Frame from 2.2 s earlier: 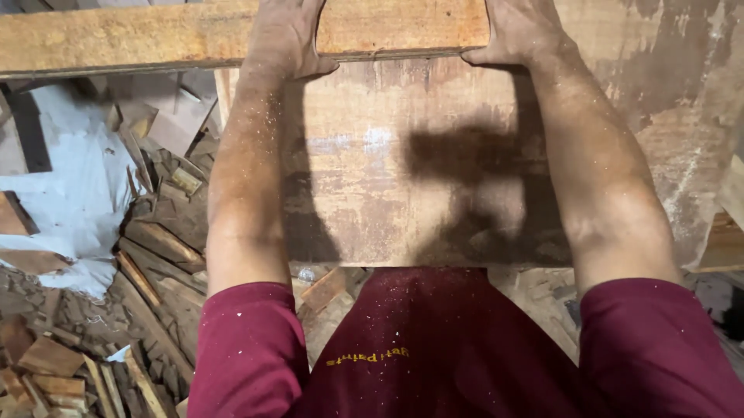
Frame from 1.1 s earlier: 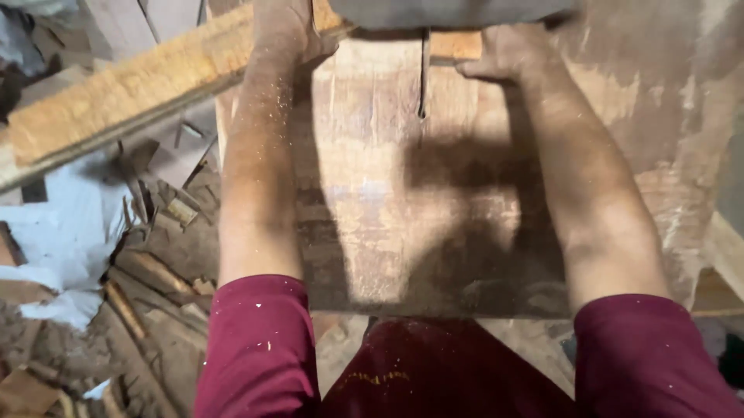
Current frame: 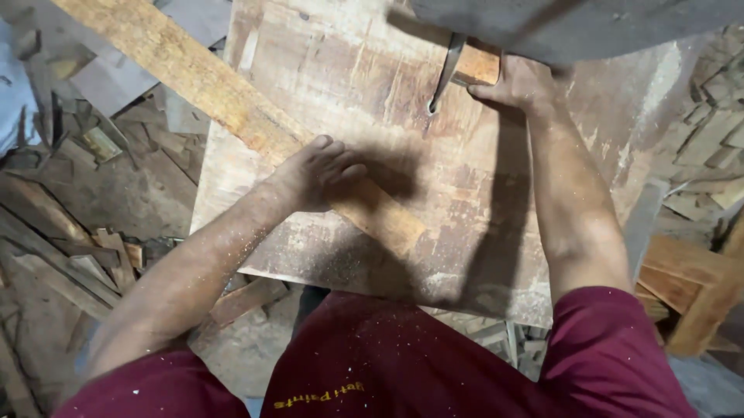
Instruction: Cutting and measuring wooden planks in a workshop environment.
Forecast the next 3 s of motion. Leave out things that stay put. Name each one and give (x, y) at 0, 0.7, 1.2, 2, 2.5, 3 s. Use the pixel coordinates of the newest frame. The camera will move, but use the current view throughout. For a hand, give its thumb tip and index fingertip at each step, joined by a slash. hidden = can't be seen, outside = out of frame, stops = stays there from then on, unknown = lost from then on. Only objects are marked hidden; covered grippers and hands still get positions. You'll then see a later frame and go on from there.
bundle of long wooden planks: (221, 95) (300, 179) (383, 222) (410, 216) (394, 215) (298, 182)
small orange wooden block: (478, 64) (540, 295) (511, 252) (497, 237) (509, 241) (485, 236)
left hand: (337, 194)/(364, 162) (416, 244)/(440, 198) (466, 275)/(495, 216) (457, 225)/(487, 202) (467, 227)/(495, 205) (402, 242)/(421, 184)
right hand: (473, 96)/(490, 41) (524, 320)/(561, 279) (490, 285)/(536, 229) (516, 268)/(516, 255) (514, 267)/(536, 244) (475, 251)/(508, 219)

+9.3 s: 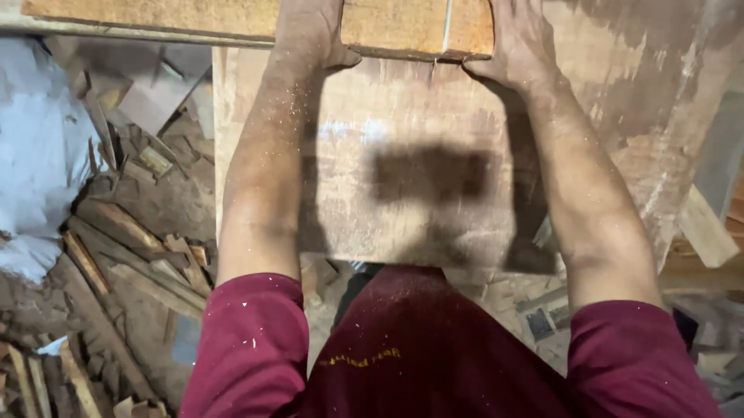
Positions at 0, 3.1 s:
small orange wooden block: (470, 26) outside
right hand: (467, 64)/outside outside

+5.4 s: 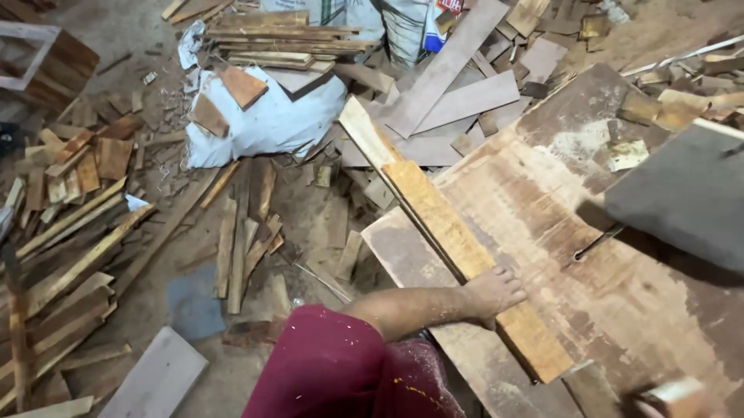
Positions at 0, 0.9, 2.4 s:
bundle of long wooden planks: (448, 232) (461, 245) (446, 230)
small orange wooden block: hidden (660, 411) (518, 327)
stack of short wooden blocks: hidden (658, 412) outside

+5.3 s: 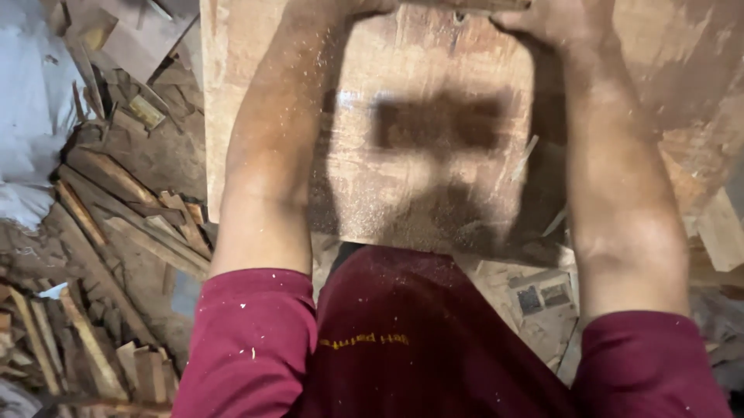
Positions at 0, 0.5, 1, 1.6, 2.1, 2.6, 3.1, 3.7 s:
bundle of long wooden planks: hidden hidden hidden (293, 149) (307, 159) (343, 184) (357, 184) (373, 175)
small orange wooden block: hidden hidden outside (708, 136) (732, 96) (515, 205) (474, 191) (473, 187)
stack of short wooden blocks: hidden hidden outside (674, 137) (689, 146) stops

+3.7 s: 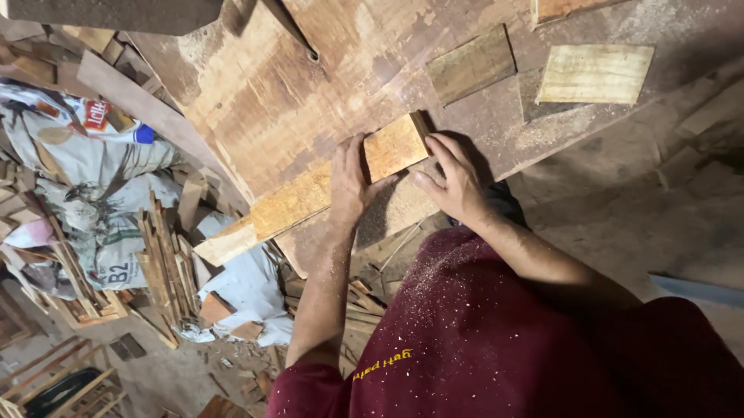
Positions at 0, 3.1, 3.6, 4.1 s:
bundle of long wooden planks: (302, 197) hidden hidden (227, 114)
small orange wooden block: (394, 146) hidden hidden outside

